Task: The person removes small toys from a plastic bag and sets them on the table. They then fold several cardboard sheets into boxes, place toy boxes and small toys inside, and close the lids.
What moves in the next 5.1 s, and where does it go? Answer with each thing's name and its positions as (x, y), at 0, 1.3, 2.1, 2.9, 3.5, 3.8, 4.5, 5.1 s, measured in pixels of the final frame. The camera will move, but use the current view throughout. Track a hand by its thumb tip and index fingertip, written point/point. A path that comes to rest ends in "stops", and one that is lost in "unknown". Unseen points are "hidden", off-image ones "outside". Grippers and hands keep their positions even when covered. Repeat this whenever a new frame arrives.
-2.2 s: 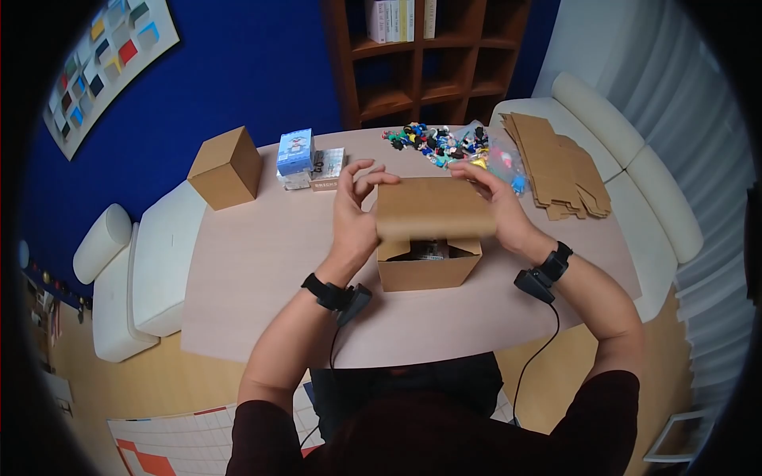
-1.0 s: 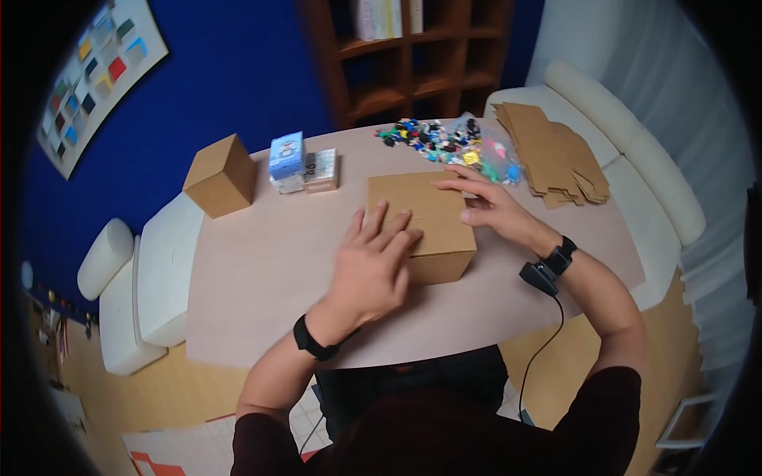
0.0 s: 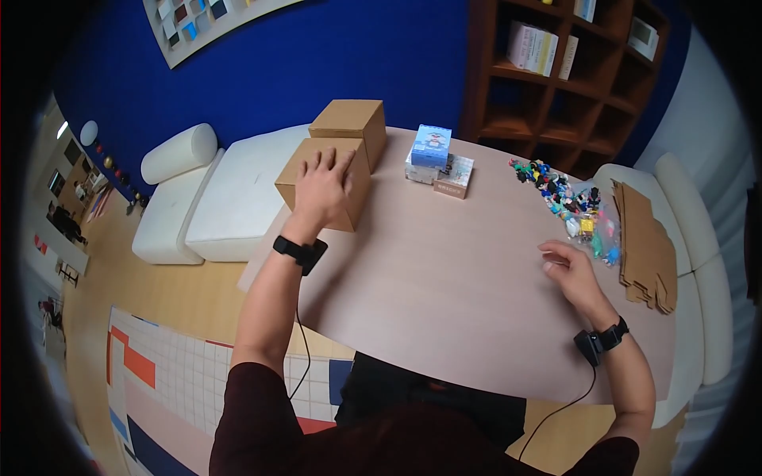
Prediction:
brown folding cardboard box: (649, 246) (649, 246) (653, 247) (659, 230) (586, 152) (568, 142) (584, 183) (564, 163)
left hand: (347, 175)/(349, 150) (474, 219)/(485, 206) (556, 278)/(567, 272) (553, 262)/(560, 257) (595, 233)/(539, 153) (539, 184)/(528, 124) (522, 187)/(547, 159) (516, 208)/(576, 180)
right hand: (548, 269)/(541, 250) (621, 280)/(637, 270) (625, 278)/(642, 278) (677, 258)/(680, 246) (638, 203)/(638, 192) (607, 203)/(609, 182) (612, 211)/(612, 179) (597, 205)/(629, 174)

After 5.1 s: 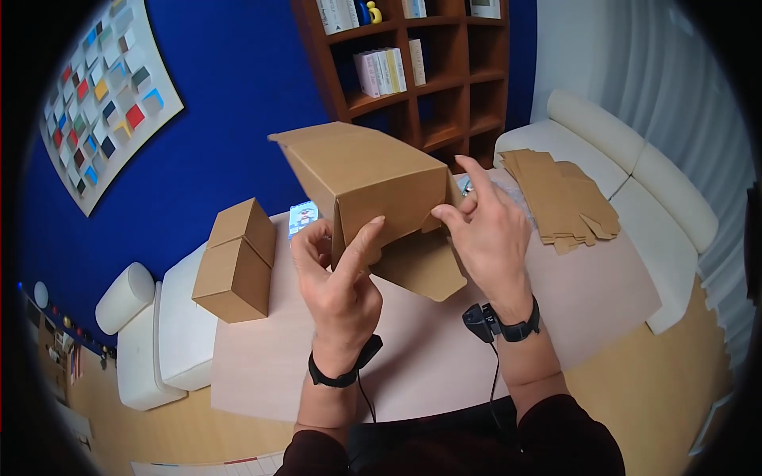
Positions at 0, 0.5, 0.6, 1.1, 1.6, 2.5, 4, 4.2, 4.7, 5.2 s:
brown folding cardboard box: (375, 202) (383, 185) (388, 190) (380, 186) (375, 185) (343, 204) (368, 176) (356, 176) (336, 190) (441, 244)
left hand: (350, 267)/(379, 219) (338, 262)/(371, 220) (340, 262)/(372, 216) (359, 245)/(349, 204) (352, 231)/(315, 193) (308, 224)/(300, 198) (346, 236)/(307, 205) (316, 237)/(291, 205) (259, 231)/(273, 216) (343, 223)/(361, 217)
right hand: (443, 213)/(462, 162) (454, 193)/(459, 195) (456, 196)/(461, 194) (461, 200)/(459, 187) (457, 203)/(456, 190) (411, 247)/(417, 159) (407, 222)/(440, 158) (400, 234)/(431, 163) (482, 175)/(473, 142) (501, 216)/(493, 195)

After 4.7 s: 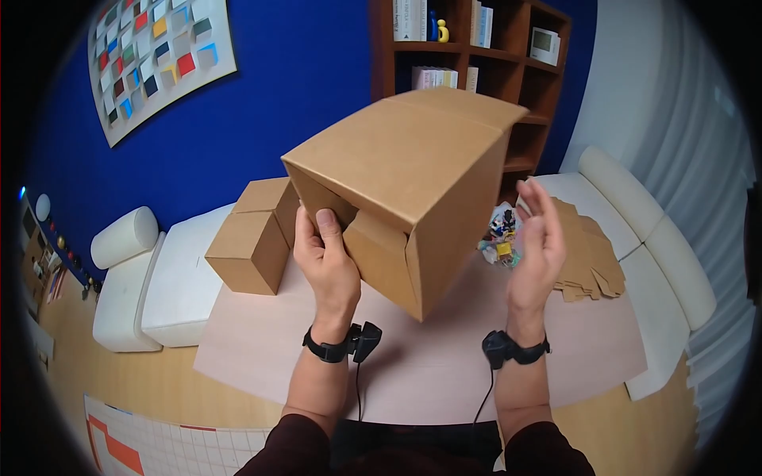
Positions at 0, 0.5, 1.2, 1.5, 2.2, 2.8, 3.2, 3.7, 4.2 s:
brown folding cardboard box: (405, 190) (480, 263) (500, 298) (505, 303) (514, 290) (476, 299) (465, 301) (467, 310) (471, 309)
left hand: (320, 207)/(333, 197) (400, 222)/(415, 221) (446, 258)/(446, 245) (458, 301)/(462, 246) (462, 264)/(456, 223) (457, 295)/(470, 306) (398, 262)/(400, 254) (449, 317)/(460, 308) (456, 301)/(465, 262)
right hand: (534, 212)/(530, 181) (532, 251)/(530, 231) (532, 260)/(527, 240) (534, 261)/(528, 242) (529, 265)/(522, 247) (478, 307)/(474, 298) (453, 317)/(450, 308) (460, 321)/(454, 310) (460, 333)/(450, 324)

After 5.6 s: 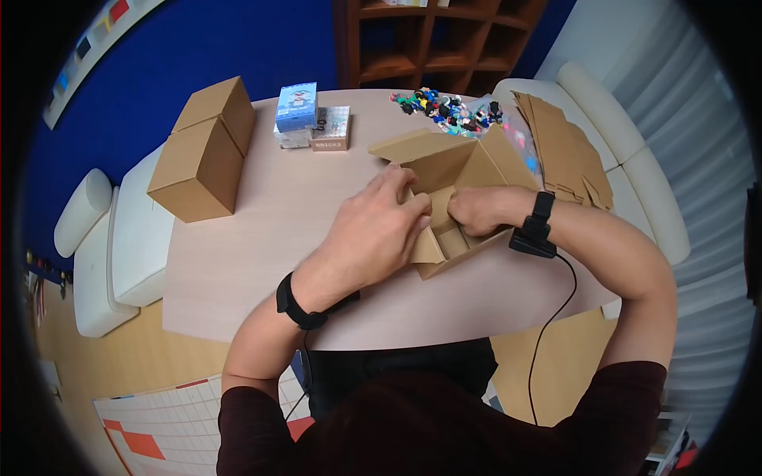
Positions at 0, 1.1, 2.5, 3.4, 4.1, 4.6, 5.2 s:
left hand: (423, 221)/(422, 205) (419, 219)/(417, 210) (415, 221)/(421, 214) (414, 225)/(420, 215) (406, 228)/(419, 218) (413, 225)/(417, 218) (405, 228)/(422, 216)
right hand: (469, 225)/(470, 220) (457, 226)/(450, 222) (438, 229)/(428, 224) (475, 201)/(459, 208) (464, 215)/(453, 224) (441, 214)/(431, 221) (433, 221)/(426, 223)

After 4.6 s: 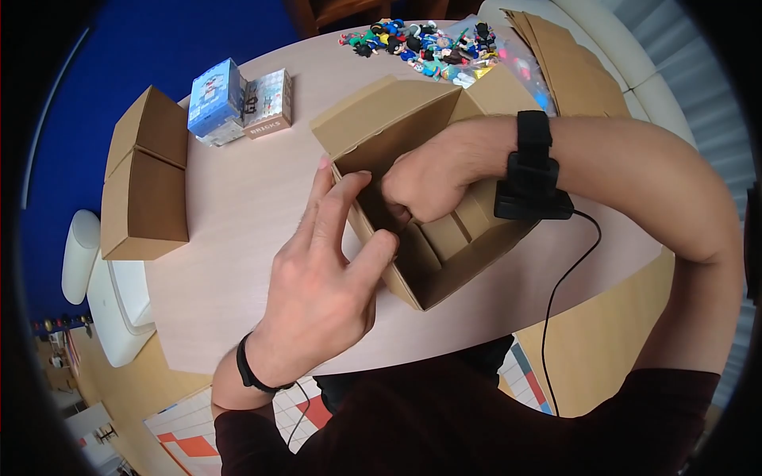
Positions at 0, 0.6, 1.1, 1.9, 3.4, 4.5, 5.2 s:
brown folding cardboard box: (429, 196) (429, 194) (432, 194) (435, 194) (463, 201) (460, 183) (450, 214)
blue toy box: (217, 98) (217, 98) (217, 98) (217, 98) (217, 98) (195, 73) (442, 224)
left hand: (371, 254)/(373, 248) (362, 260)/(381, 244) (368, 259)/(382, 246) (369, 261)/(384, 245) (371, 265)/(381, 231) (374, 263)/(385, 218) (371, 248)/(385, 219)
right hand: (423, 200)/(413, 203) (411, 217)/(405, 211) (420, 213)/(414, 208) (417, 205)/(416, 196) (416, 194)/(424, 182) (221, 89)/(171, 47) (478, 235)/(423, 145)

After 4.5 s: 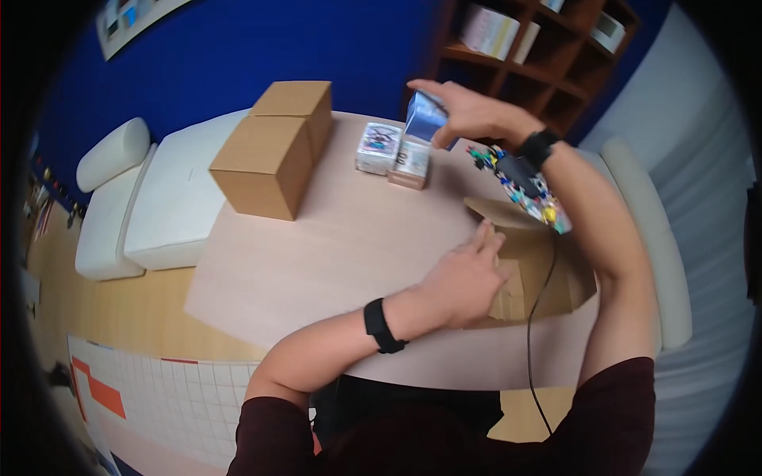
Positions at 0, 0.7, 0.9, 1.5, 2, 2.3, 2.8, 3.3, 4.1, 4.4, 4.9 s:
brown folding cardboard box: (533, 264) (527, 278) (529, 274) (518, 265) (527, 274) (525, 271) (513, 266) (406, 261) (246, 236) (256, 237) (248, 237)
blue toy box: (429, 120) (528, 277) (519, 282) (519, 282) hidden hidden hidden hidden hidden hidden hidden
left hand: (483, 290)/(498, 266) (495, 275)/(506, 263) (447, 248)/(458, 214) (502, 224)/(476, 177) (492, 244)/(515, 226) (522, 294)/(549, 260) (504, 302)/(533, 277) (463, 293)/(467, 237) (252, 258)/(258, 200) (277, 242)/(282, 192) (487, 294)/(496, 269)
right hand: (442, 145)/(414, 86) (538, 293)/(527, 236) (598, 232)/(589, 204) (533, 241)/(534, 206) (546, 227)/(537, 217) (547, 226)/(535, 218) (541, 240)/(537, 222) (492, 239)/(485, 218) (529, 232)/(529, 218) (579, 246)/(595, 228) (580, 256)/(585, 257)

